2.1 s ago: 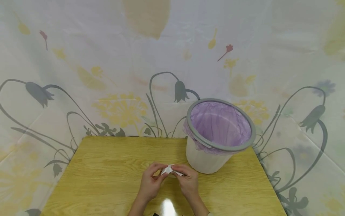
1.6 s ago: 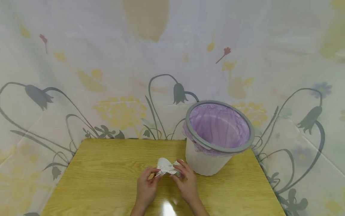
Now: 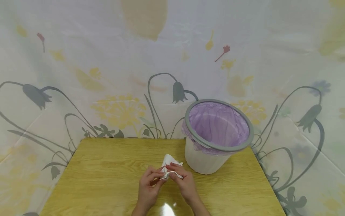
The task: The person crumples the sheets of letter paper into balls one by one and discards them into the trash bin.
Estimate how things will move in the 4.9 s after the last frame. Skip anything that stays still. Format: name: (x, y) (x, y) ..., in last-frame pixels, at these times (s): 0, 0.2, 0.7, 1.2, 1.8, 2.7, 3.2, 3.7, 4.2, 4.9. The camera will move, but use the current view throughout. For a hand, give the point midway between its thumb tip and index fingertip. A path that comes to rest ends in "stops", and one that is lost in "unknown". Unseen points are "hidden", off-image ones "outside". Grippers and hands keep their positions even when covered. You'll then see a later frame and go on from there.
white floral letter paper: (169, 167) (171, 166) (171, 166) (173, 165) (175, 163) (174, 170) (173, 173) (172, 173) (174, 172) (169, 171)
left hand: (168, 177) (168, 175) (169, 174) (168, 174) (168, 176) (170, 172) (171, 184) (173, 179) (173, 176) (168, 167)
right hand: (169, 171) (170, 170) (171, 171) (177, 162) (180, 161) (175, 168) (176, 168) (174, 166) (174, 167) (170, 171)

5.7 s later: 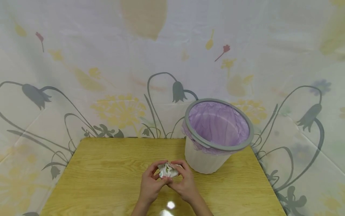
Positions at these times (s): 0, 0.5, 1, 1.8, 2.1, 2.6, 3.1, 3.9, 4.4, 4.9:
white floral letter paper: (168, 171) (169, 175) (168, 174) (169, 170) (167, 172) (168, 183) (169, 174) (164, 169) stops
left hand: (171, 169) (173, 173) (174, 172) (170, 168) (164, 166) (168, 173) (170, 167) (172, 166) (171, 165) (167, 164)
right hand: (167, 173) (171, 174) (171, 173) (171, 172) (178, 170) (175, 180) (174, 178) (170, 172) (171, 173) (177, 168)

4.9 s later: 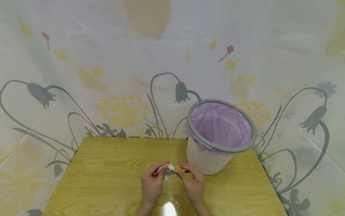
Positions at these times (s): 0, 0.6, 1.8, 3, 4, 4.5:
white floral letter paper: (168, 171) (162, 171) (161, 171) (170, 138) (215, 117) (221, 113)
left hand: (169, 164) (163, 163) (162, 163) (174, 133) (221, 109) (229, 106)
right hand: (179, 169) (224, 161) (261, 130) (253, 133) stops

